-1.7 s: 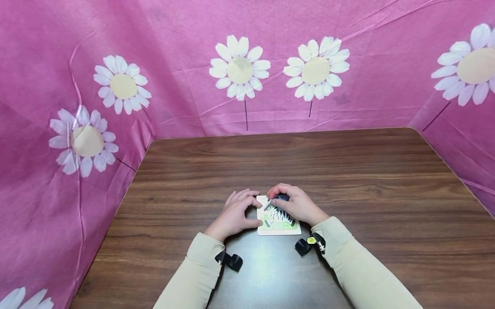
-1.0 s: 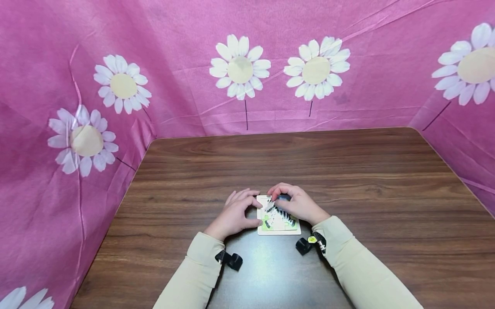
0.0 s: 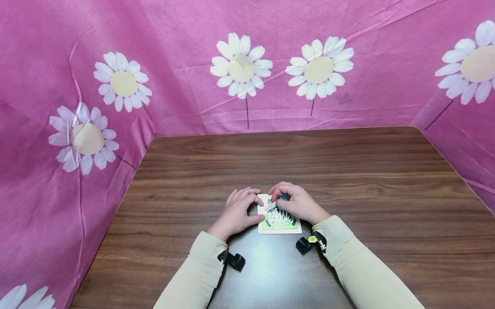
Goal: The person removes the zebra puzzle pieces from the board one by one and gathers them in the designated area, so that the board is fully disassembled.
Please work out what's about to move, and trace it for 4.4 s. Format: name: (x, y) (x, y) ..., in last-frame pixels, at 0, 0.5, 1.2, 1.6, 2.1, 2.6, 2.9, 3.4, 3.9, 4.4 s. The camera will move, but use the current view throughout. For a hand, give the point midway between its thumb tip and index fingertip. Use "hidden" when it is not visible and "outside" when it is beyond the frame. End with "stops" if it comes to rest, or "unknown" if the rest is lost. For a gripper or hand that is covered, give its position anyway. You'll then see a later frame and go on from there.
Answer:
blue puzzle piece with zebra ear: (271, 205) (271, 206) (273, 197) (274, 195) (280, 194) (288, 194) (293, 192) (300, 191) (304, 187) (309, 183)
right hand: (280, 204) (281, 204) (279, 194) (282, 191) (288, 190) (296, 190) (301, 189) (308, 186) (312, 182) (318, 177)

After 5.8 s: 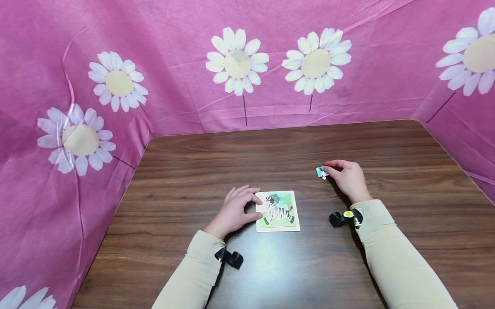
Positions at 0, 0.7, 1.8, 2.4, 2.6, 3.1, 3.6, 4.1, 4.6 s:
right hand: (332, 166) (333, 167) (329, 166) (316, 171) (311, 174) (301, 183) (291, 191) (284, 199) (283, 201)

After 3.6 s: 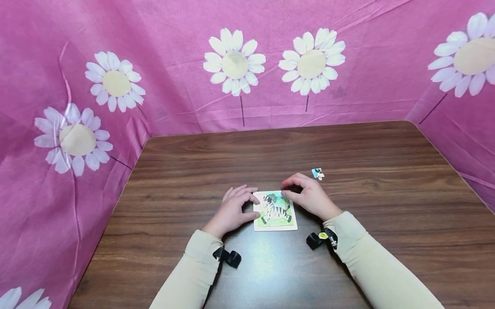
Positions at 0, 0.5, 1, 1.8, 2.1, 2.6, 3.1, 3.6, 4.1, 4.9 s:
teal puzzle piece with zebra mane: (273, 198) (273, 198) (273, 198) (275, 200) (274, 201) (274, 196) (280, 196) (288, 191) (294, 187) (303, 183)
right hand: (287, 190) (281, 198) (280, 201) (283, 200) (282, 200) (283, 195) (288, 192) (297, 186) (303, 182) (312, 177)

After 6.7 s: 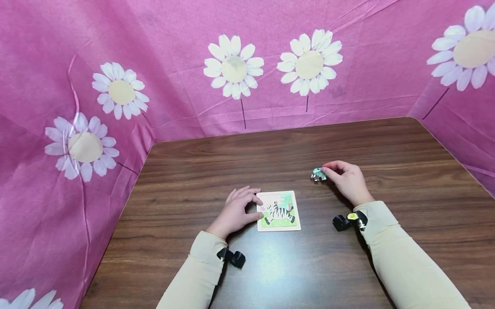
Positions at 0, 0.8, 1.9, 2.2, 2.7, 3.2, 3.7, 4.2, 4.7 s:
teal puzzle piece with zebra mane: (319, 174) (338, 170) stops
right hand: (330, 169) (351, 163) (349, 166) (347, 168) (347, 166) (339, 165) (306, 187) (293, 205) (293, 203)

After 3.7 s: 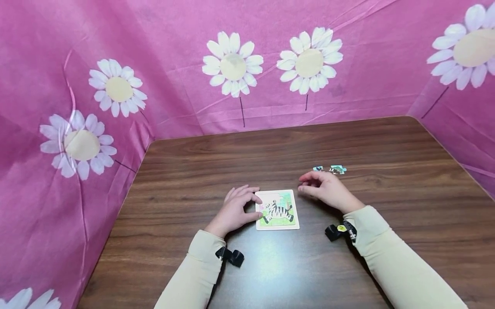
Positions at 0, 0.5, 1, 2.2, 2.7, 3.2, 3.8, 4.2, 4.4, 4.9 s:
green puzzle piece with tree: (285, 198) (285, 198) (285, 198) (287, 200) (287, 204) (288, 197) (289, 192) (300, 186) (306, 183) (322, 180)
right hand: (305, 186) (292, 204) (292, 202) (296, 202) (300, 204) (298, 197) (300, 189) (311, 183) (317, 180) (334, 176)

